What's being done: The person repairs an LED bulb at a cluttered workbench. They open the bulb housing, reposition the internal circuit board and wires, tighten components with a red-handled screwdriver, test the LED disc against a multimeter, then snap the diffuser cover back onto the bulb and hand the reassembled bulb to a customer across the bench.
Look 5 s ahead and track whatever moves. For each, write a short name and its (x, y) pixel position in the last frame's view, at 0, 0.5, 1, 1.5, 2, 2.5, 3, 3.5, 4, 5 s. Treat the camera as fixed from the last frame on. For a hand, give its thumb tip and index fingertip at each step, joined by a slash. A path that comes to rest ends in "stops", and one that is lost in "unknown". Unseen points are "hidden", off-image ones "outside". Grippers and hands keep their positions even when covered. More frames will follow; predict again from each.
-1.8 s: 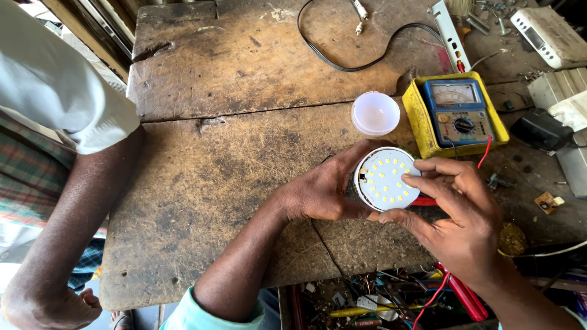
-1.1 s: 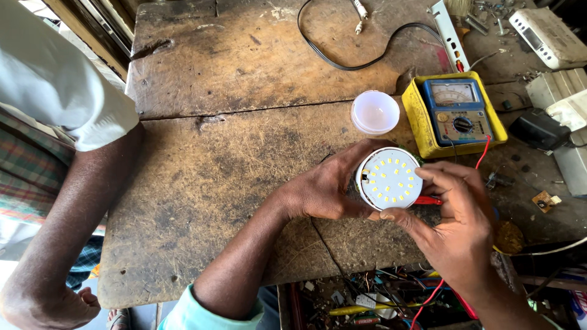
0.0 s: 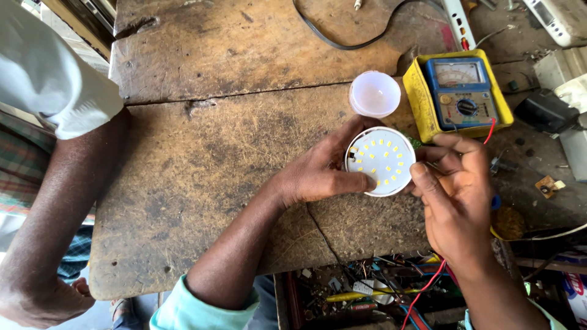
white LED bulb body with LED disc: (380, 161) (376, 164) (370, 150) (337, 106) (332, 92) (349, 110) (356, 132) (359, 141) (366, 142) (367, 146)
translucent white diffuser dome: (374, 94) (374, 94) (374, 94) (374, 94) (380, 92) (430, 108) (434, 126) (436, 127) (428, 127) (400, 141)
left hand: (368, 187)/(386, 125) (372, 205)/(384, 119) (370, 197)/(377, 107) (366, 144)/(326, 81) (364, 118)/(323, 75) (369, 151)/(350, 85) (371, 180)/(365, 103) (372, 188)/(369, 115) (383, 187)/(379, 115) (389, 190)/(381, 121)
right hand: (418, 170)/(432, 143) (402, 166)/(409, 147) (464, 139)/(474, 119) (440, 130)/(469, 85) (370, 123)/(381, 62) (401, 143)/(445, 69) (410, 160)/(447, 92) (426, 165)/(440, 88) (426, 167)/(424, 83) (400, 186)/(383, 107)

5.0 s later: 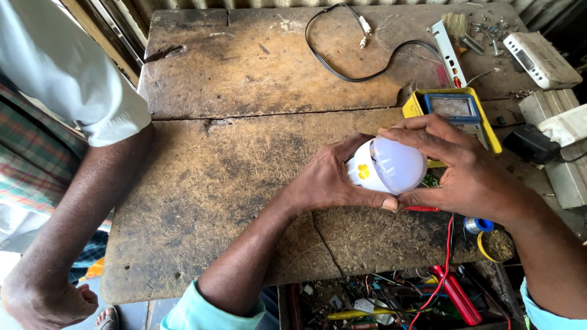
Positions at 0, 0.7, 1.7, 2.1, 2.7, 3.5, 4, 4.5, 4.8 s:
white LED bulb body with LED disc: (369, 169) (367, 171) (368, 178) (369, 194) (364, 183) (354, 180) (364, 171) (381, 188) (386, 198)
translucent white diffuser dome: (401, 163) (394, 164) (381, 160) (382, 155) (369, 144) (362, 140) (373, 146) (388, 169) (397, 178)
left hand: (389, 211)/(382, 147) (395, 211)/(382, 133) (400, 200)/(378, 134) (366, 155)/(370, 135) (350, 140)/(366, 122) (336, 128)/(355, 123) (385, 196)/(354, 97) (390, 215)/(396, 128) (391, 223)/(411, 148)
right hand: (399, 208)/(384, 134) (389, 207)/(391, 135) (362, 204)/(385, 137) (399, 172)/(390, 133) (396, 132)/(376, 124) (415, 130)/(368, 123) (426, 145)/(381, 131) (430, 185)/(397, 158) (456, 197)/(398, 134)

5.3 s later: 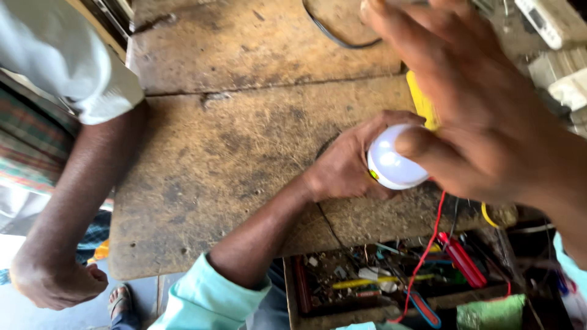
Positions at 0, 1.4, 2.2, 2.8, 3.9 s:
white LED bulb body with LED disc: (389, 172) (357, 137) (367, 123) stops
translucent white diffuser dome: (399, 152) (334, 108) (346, 97) stops
thin blue wire: hidden (388, 161) (386, 161) (388, 165) (384, 187)
left hand: (395, 198)/(415, 122) (365, 112)/(319, 95) (372, 153)/(395, 125) (376, 151)/(394, 127) (378, 152)/(393, 127)
right hand: (399, 140)/(395, 22) (391, 164)/(392, 154) (391, 161)/(395, 157) (397, 161)/(399, 158) (417, 157)/(418, 155)

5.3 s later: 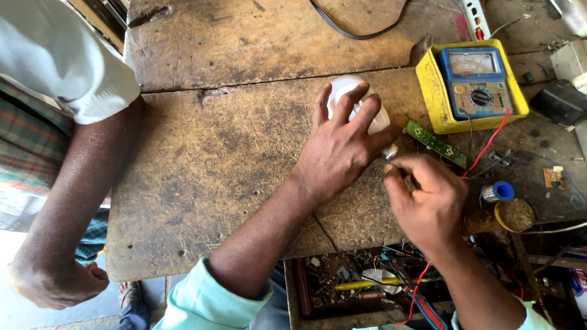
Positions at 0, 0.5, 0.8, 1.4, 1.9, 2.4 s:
white LED bulb body with LED disc: (374, 121) (370, 112) (343, 95) (223, 44) (164, 67) (132, 82)
translucent white diffuser dome: (348, 93) (341, 90) (319, 85) (257, 36) (168, 40) (136, 49)
thin blue wire: (391, 163) (429, 180) hidden hidden hidden hidden
left hand: (381, 145)/(399, 126) (375, 145)/(397, 110) (367, 110)/(363, 66) (180, 41)/(202, 34) (120, 87)/(127, 45) (98, 81)/(93, 47)
right hand: (399, 161)/(400, 160) (442, 137)/(444, 135) (365, 197)/(386, 149) (349, 162)/(361, 139) (343, 149)/(352, 131) (343, 156)/(352, 142)

